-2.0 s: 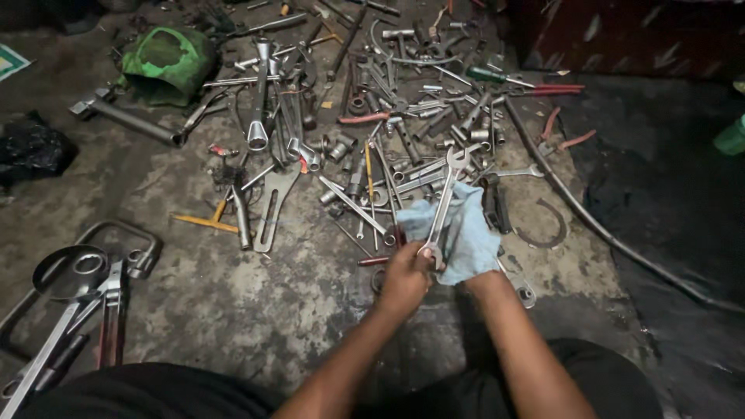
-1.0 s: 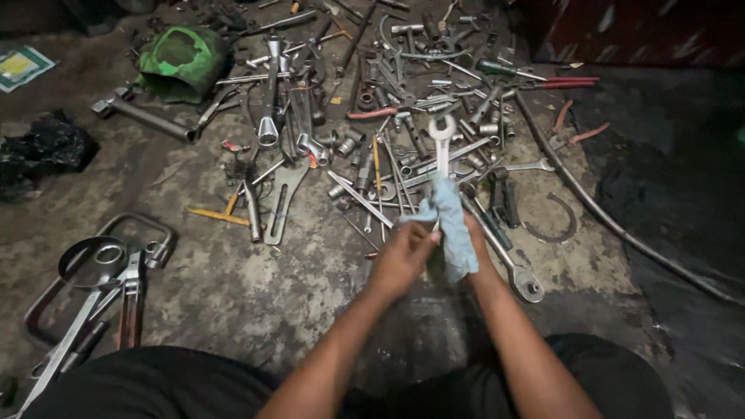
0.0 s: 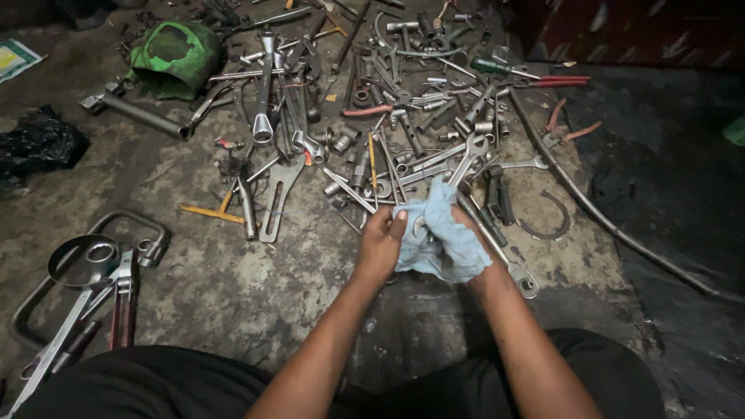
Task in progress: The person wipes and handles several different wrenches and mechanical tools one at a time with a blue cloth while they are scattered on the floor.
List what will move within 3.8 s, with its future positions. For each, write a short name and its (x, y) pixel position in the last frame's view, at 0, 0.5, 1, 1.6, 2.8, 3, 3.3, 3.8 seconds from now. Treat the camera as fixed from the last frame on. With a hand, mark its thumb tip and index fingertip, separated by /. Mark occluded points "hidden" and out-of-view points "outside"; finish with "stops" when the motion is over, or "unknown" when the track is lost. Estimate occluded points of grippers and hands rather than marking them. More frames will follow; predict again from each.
light blue cloth: (441, 237) (429, 229) (440, 220) (432, 218) (484, 206) (470, 205) (461, 198) (442, 208)
silver double open-end wrench: (452, 186) (456, 175) (461, 160) hidden (424, 175) (426, 178) (424, 171) (432, 174)
left hand: (404, 214)/(405, 221) (409, 216)/(405, 226) (424, 225)/(415, 237) (413, 228)/(414, 229) (411, 207)/(413, 210) (419, 211)/(420, 208) (419, 216)/(416, 202) (424, 218)/(420, 201)
right hand: (434, 203)/(416, 214) (430, 222)/(425, 206) (440, 208)/(437, 196) (450, 204)/(441, 200) (524, 183)/(503, 188) (505, 189)/(479, 181) (474, 203)/(465, 186) (444, 211)/(432, 205)

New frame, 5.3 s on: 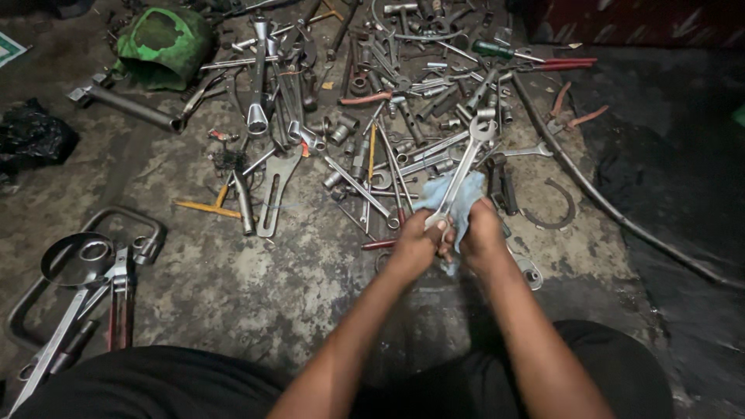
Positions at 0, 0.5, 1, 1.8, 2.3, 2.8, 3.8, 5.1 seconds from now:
light blue cloth: (459, 207) (440, 200) (442, 199) (439, 200) (435, 199) (435, 200) (428, 198) (399, 200)
silver double open-end wrench: (460, 175) (450, 169) (462, 173) (459, 174) (450, 175) (453, 176) (446, 165) (376, 184)
left hand: (447, 222)/(452, 225) (439, 217)/(445, 217) (443, 225)/(446, 216) (442, 224)/(445, 220) (434, 218)/(438, 215) (436, 218)/(441, 215) (409, 203)/(425, 197) (381, 188)/(403, 190)
right hand: (462, 197)/(448, 200) (442, 207)/(435, 197) (449, 200)/(441, 189) (447, 204)/(439, 193) (449, 214)/(434, 192) (445, 206)/(431, 197) (422, 219)/(430, 183) (403, 230)/(398, 204)

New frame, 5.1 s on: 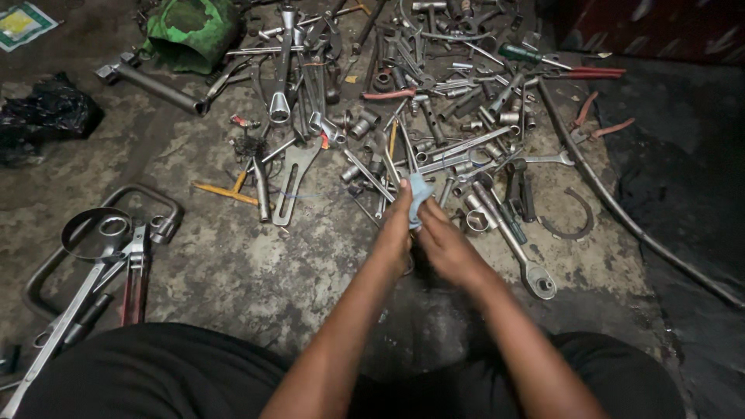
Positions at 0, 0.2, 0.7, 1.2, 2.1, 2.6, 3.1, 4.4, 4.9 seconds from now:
light blue cloth: (418, 198) (402, 191) (388, 218) (506, 167) (525, 181) (475, 199) (431, 238) (420, 225) (371, 270)
silver double open-end wrench: (397, 180) (370, 179) (332, 136) (68, 137) (84, 259) (79, 276) (71, 303) stops
left hand: (401, 185)/(422, 188) (377, 181)/(401, 178) (345, 154)/(348, 153) (81, 168)/(80, 143) (83, 245)/(57, 231) (187, 132)/(161, 98) (391, 217)/(388, 217) (430, 270)/(429, 248) (449, 302)/(457, 279)
right hand: (420, 229)/(416, 202) (406, 233)/(402, 207) (417, 220)/(405, 219) (544, 188)/(522, 168) (575, 194)/(552, 164) (531, 197)/(498, 174) (499, 204)/(434, 198) (463, 225)/(415, 220) (414, 288)/(401, 271)

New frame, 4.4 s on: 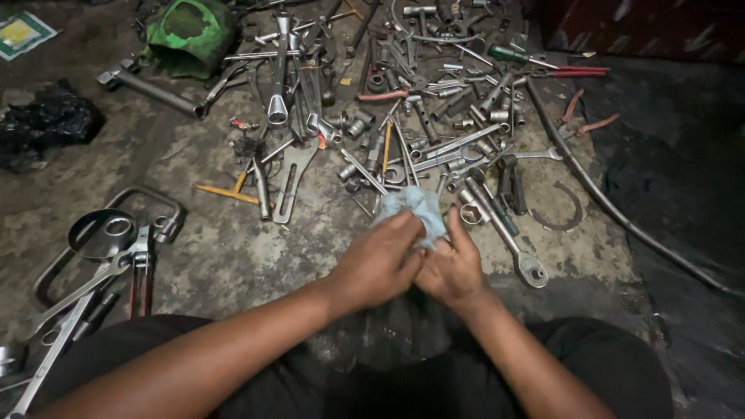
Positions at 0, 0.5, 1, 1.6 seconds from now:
light blue cloth: (412, 212) (367, 257) (495, 197) (503, 200)
left hand: (421, 253)/(421, 232) (440, 281)/(446, 259) (422, 309)/(430, 297) (381, 238)/(381, 235)
right hand: (453, 212)/(407, 209) (409, 275)/(397, 260) (496, 179)/(479, 168) (504, 165)/(489, 146)

